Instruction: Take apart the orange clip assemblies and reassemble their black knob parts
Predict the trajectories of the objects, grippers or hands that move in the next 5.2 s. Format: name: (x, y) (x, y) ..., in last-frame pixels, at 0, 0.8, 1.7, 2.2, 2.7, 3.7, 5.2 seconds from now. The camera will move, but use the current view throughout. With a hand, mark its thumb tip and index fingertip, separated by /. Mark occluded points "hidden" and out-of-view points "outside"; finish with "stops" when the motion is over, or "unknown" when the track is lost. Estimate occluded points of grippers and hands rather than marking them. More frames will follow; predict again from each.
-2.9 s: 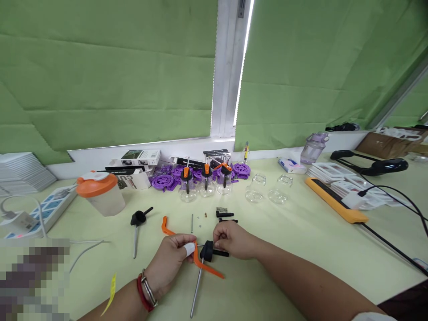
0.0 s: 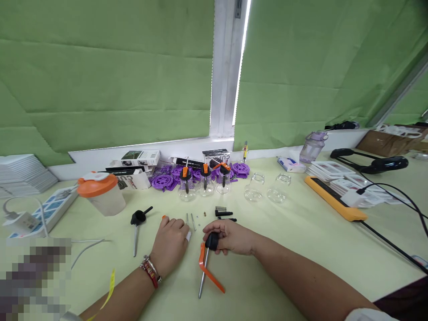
black knob with metal spout: (211, 242) (215, 233) (214, 233) (214, 233) (214, 231) (139, 214) (137, 224)
orange lever clip: (208, 273) (201, 300) (164, 234) (165, 236) (165, 238) (155, 228) (155, 228)
orange lever clip: (165, 219) (165, 219) (165, 219) (171, 226) (168, 232) (162, 226) (162, 226)
black knob with spout and orange lever: (225, 169) (225, 169) (225, 169) (225, 169) (225, 169) (225, 169) (196, 227)
clear glass bottle: (223, 185) (223, 185) (223, 185) (223, 185) (223, 185) (223, 185) (210, 235)
left hand: (181, 233)/(188, 238) (185, 291)/(197, 289) (147, 231)/(164, 227) (157, 226)/(169, 222) (156, 233)/(170, 228) (137, 209)/(135, 208) (189, 250)/(179, 207)
right hand: (216, 248)/(204, 234) (222, 240)/(211, 228) (222, 240)/(211, 228) (220, 238)/(211, 225) (219, 235)/(212, 223) (207, 250)/(198, 223) (197, 246)/(205, 225)

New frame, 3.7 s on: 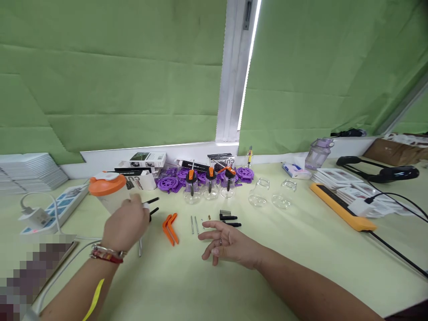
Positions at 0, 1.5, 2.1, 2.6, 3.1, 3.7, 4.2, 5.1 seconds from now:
black knob with metal spout: (147, 214) (146, 223) stops
black knob with spout and orange lever: (230, 174) (203, 229) (190, 260) (187, 254) (187, 254) (187, 254) (185, 253) (174, 243)
clear glass bottle: (228, 189) (216, 238) (186, 296) (188, 294) (188, 293) (188, 294) (186, 291) (200, 276)
black plastic pump tube: hidden hidden (188, 298) (190, 297) (190, 298) (189, 297) (186, 294) (198, 275)
left hand: (145, 208)/(143, 208) (198, 251)/(188, 208) (192, 270)/(206, 240) (193, 257)/(204, 242) (191, 257)/(203, 243) (192, 257)/(203, 243) (189, 254)/(202, 242) (182, 236)/(185, 222)
right hand: (214, 253)/(204, 226) (203, 248)/(212, 228) (215, 221)/(221, 239) (214, 229)/(218, 240) (214, 229)/(221, 237) (215, 230)/(219, 238) (218, 230)/(219, 229) (212, 232)/(212, 243)

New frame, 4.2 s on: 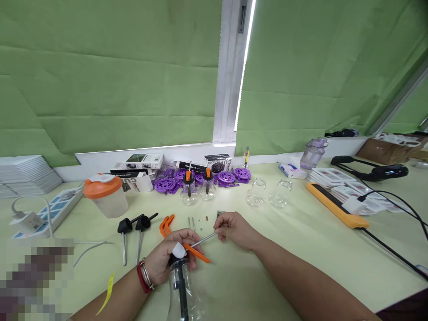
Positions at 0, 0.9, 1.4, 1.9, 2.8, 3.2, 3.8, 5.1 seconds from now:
black knob with spout and orange lever: (182, 254) (171, 245) (181, 240) (177, 237) (179, 240) (174, 235) (181, 241) (199, 237)
clear glass bottle: (183, 292) (197, 277) (206, 254) (204, 240) (207, 238) (257, 208) (244, 193) (243, 191)
black plastic pump tube: (183, 296) (195, 276) (203, 252) (204, 238) (208, 237) (201, 229) (209, 239) (212, 239)
left hand: (186, 255)/(199, 243) (179, 237)/(182, 223) (185, 228)/(184, 239) (178, 221)/(180, 237) (181, 221)/(183, 239) (172, 219)/(179, 231) (184, 226)/(186, 240) (201, 245)/(200, 228)
right hand: (215, 230)/(216, 230) (209, 232)/(209, 244) (212, 260)/(209, 238) (216, 255)/(213, 221) (229, 258)/(213, 250) (250, 216)/(258, 198) (241, 201)/(253, 187) (213, 239)/(211, 240)

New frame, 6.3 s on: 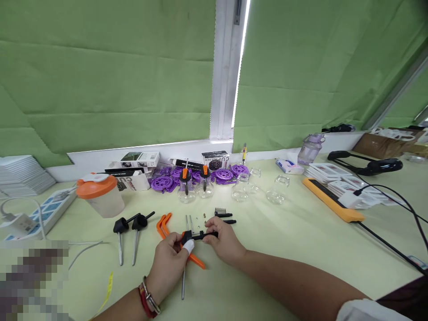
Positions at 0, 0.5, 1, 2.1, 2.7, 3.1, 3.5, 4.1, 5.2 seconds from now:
black plastic pump tube: (209, 235) (205, 233) (205, 232) (205, 233) (205, 233) (215, 233) (224, 231) (229, 231) (231, 232)
small metal spring: hidden hidden hidden hidden hidden hidden hidden (216, 235) (207, 223)
left hand: (195, 240)/(191, 244) (192, 239)/(188, 245) (194, 238)/(189, 245) (193, 238)/(188, 244) (191, 239)/(186, 244) (191, 240)/(187, 228) (190, 247)/(190, 240) (189, 250)/(189, 240) (189, 250)/(189, 240)
right hand: (206, 239)/(205, 229) (202, 237)/(199, 228) (202, 237)/(201, 230) (200, 237)/(202, 232) (201, 237)/(201, 230) (212, 235)/(212, 231) (224, 233)/(220, 233) (227, 234)/(226, 233) (212, 226)/(204, 223)

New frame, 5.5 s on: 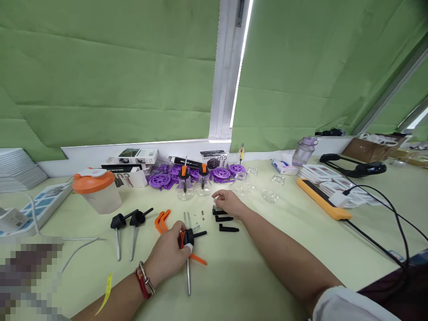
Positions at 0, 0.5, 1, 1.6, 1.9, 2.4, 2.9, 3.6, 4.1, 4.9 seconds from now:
black knob with spout and orange lever: (188, 237) (188, 236) (187, 238) (188, 237) (188, 237) (187, 237) (188, 237) (196, 239) (199, 240) (198, 235)
black plastic pump tube: (228, 229) (228, 229) (228, 229) (228, 229) (228, 229) (220, 223) (221, 218) (227, 213) stops
left hand: (187, 245)/(188, 236) (187, 245)/(188, 235) (187, 244)/(188, 236) (185, 245)/(187, 236) (186, 244)/(188, 236) (186, 245)/(188, 235) (186, 245)/(188, 236) (195, 240)/(192, 233) (196, 237)/(197, 234) (202, 244)/(200, 236)
right hand: (215, 201)/(212, 199) (217, 204)/(215, 200) (226, 197)/(221, 195) (224, 203)/(222, 202) (225, 214)/(225, 211) (226, 230)/(226, 223) (226, 224)/(226, 217) (209, 248)/(208, 237) (214, 241)/(218, 241) (210, 230)/(211, 229)

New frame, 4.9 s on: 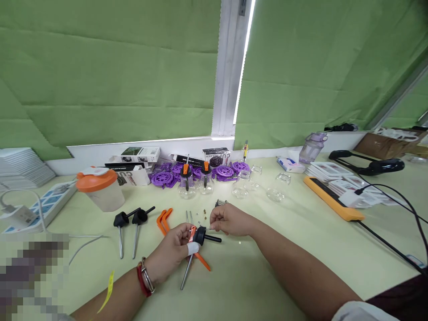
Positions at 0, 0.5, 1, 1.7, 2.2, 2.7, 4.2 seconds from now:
black knob with spout and orange lever: (199, 235) (200, 238) (201, 244) (203, 242) (203, 242) hidden (206, 268)
left hand: (202, 245)/(201, 236) (204, 247)/(209, 240) (202, 250)/(207, 249) stops
right hand: (212, 230)/(213, 229) (220, 242)/(221, 237) (226, 247)/(226, 243) (235, 249)/(225, 228) (254, 211)/(248, 215) (247, 216)/(244, 218) (200, 256)/(203, 254)

